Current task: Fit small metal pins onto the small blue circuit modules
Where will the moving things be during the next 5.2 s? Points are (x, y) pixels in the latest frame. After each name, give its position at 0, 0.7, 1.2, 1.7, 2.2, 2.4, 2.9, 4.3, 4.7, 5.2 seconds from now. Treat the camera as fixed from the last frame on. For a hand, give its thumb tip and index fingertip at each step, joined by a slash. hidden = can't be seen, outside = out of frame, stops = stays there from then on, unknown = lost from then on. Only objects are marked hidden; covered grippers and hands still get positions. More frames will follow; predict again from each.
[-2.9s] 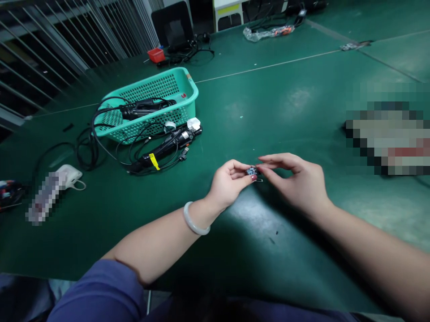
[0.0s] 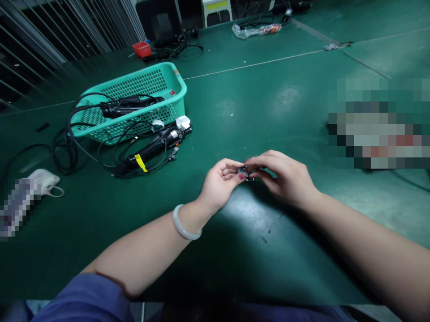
small blue circuit module: hidden hidden hidden hidden hidden hidden hidden (165, 185) (176, 187) (235, 158)
small flat metal pin: (251, 179) hidden hidden (248, 177) (255, 165) (249, 170) hidden hidden hidden hidden
left hand: (251, 175)/(241, 168) (239, 166)/(234, 163) (240, 167)/(234, 163) (240, 167)/(233, 159) (245, 174)/(241, 163) (249, 176)/(243, 165) (245, 174)/(242, 162) (165, 184)/(170, 180) (176, 187)/(179, 183) (236, 157)/(239, 153)
right hand: (254, 170)/(243, 167) (249, 178)/(246, 182) (246, 173)/(242, 175) (253, 175)/(251, 177) (262, 163)/(261, 166) (254, 167)/(249, 172) (255, 164)/(249, 167) (260, 163)/(254, 160) (260, 164)/(254, 160) (253, 180)/(244, 172)

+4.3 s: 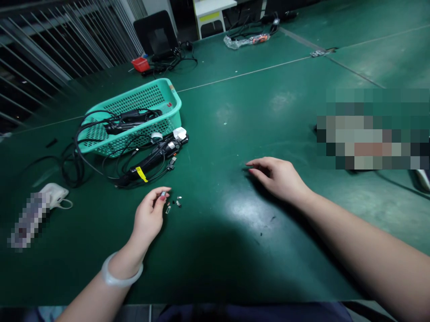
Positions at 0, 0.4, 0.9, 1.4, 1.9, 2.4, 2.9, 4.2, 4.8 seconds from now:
small blue circuit module: (165, 194) (175, 196) (227, 168) (223, 173) (226, 175) (232, 177) (235, 178) (227, 175) (229, 174)
left hand: (165, 194)/(169, 189) (174, 196)/(178, 192) (227, 167)/(230, 163) (221, 171)/(224, 166) (230, 177)/(230, 168) (238, 182)/(235, 168) (242, 184)/(238, 169) (227, 173)/(229, 166) (231, 172)/(226, 168)
right hand: (250, 170)/(246, 167) (250, 171)/(245, 167) (245, 187)/(238, 179) (237, 186)/(236, 192) (239, 180)/(233, 181) (241, 175)/(241, 177) (240, 173)/(241, 176) (252, 181)/(251, 188) (233, 197)/(230, 194)

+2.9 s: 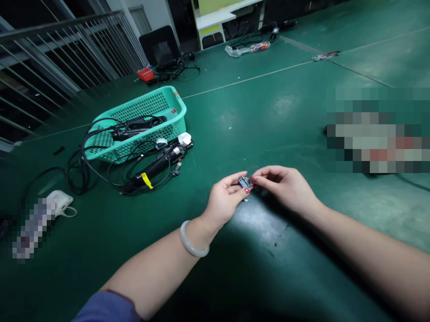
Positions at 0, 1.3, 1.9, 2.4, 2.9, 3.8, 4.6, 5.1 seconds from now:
small blue circuit module: (245, 182) (236, 179) (238, 179) (248, 186) (248, 187) (237, 179) (236, 177) (247, 185)
left hand: (252, 189)/(247, 173) (235, 177)/(237, 171) (240, 176)/(234, 172) (251, 187)/(248, 180) (252, 183)/(246, 180) (242, 181)/(237, 168) (238, 176)/(233, 173) (250, 182)/(249, 178)
right hand: (251, 177)/(251, 180) (263, 186)/(262, 193) (242, 203)/(240, 200) (253, 179)/(253, 181) (245, 181)/(250, 183) (252, 190)/(248, 188) (247, 185)/(247, 189) (259, 177)/(255, 186)

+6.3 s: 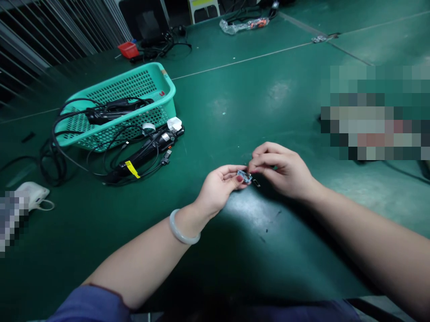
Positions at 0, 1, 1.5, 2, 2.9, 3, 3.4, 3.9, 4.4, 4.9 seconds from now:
small blue circuit module: (244, 177) (228, 162) (234, 169) (235, 172) (232, 166) (232, 165) (233, 166) (233, 167) (238, 170) (238, 172)
small flat metal pin: (257, 183) (257, 183) (257, 183) (257, 183) (257, 183) (257, 183) (252, 180) (253, 175) (251, 168) (245, 171)
left hand: (250, 175)/(246, 170) (232, 165)/(223, 160) (241, 173)/(229, 168) (247, 177)/(232, 170) (237, 168)/(227, 164) (236, 168)/(228, 163) (237, 169)/(228, 164) (237, 170)/(229, 164) (243, 174)/(233, 167) (247, 177)/(236, 169)
right hand: (253, 165)/(250, 173) (239, 182)/(238, 186) (248, 169)/(243, 171) (249, 172)/(245, 175) (256, 171)/(245, 178) (257, 169)/(247, 172) (256, 172)/(250, 179) (260, 171)/(255, 174) (261, 164)/(257, 169) (254, 167)/(244, 173)

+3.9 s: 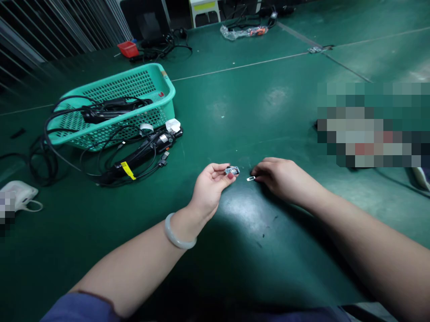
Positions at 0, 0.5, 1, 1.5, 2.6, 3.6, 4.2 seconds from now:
small blue circuit module: hidden hidden hidden hidden (185, 181) (230, 172) (234, 173)
left hand: (236, 174)/(227, 168) (241, 178)/(232, 171) (245, 182)/(234, 173) (226, 169)/(225, 163) (190, 182)/(191, 179) (231, 170)/(232, 163) (237, 173)/(237, 163)
right hand: (258, 176)/(252, 179) (259, 169)/(254, 174) (252, 172)/(243, 177) (251, 167)/(246, 171) (255, 164)/(251, 168) (246, 178)/(242, 182) (246, 174)/(241, 173)

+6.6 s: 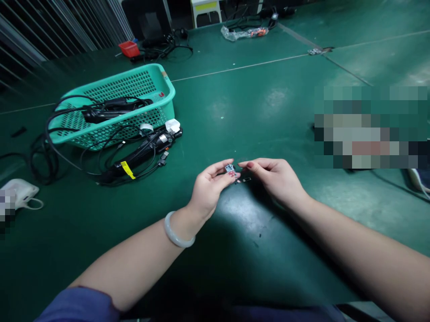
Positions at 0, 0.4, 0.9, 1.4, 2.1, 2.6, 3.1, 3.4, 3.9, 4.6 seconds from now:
small blue circuit module: (230, 169) (224, 168) (232, 172) (238, 179) (227, 168) (231, 170) (232, 173) (231, 170) (230, 170) (224, 166)
small metal pin: hidden hidden hidden hidden (237, 175) (242, 167) (235, 168) (233, 166) (231, 166) hidden
left hand: (236, 174)/(232, 162) (230, 170)/(226, 163) (229, 172)/(233, 165) (239, 178)/(243, 172) (223, 169)/(225, 164) (230, 171)/(230, 162) (238, 176)/(232, 169) (238, 177)/(228, 169) (236, 175)/(227, 168) (226, 169)/(221, 159)
right hand: (244, 164)/(240, 169) (241, 182)/(239, 183) (249, 170)/(242, 177) (251, 174)/(240, 182) (246, 169)/(240, 168) (245, 164)/(242, 169) (238, 169)/(237, 170) (236, 169)/(234, 168) (240, 170)/(232, 168) (234, 180)/(233, 183)

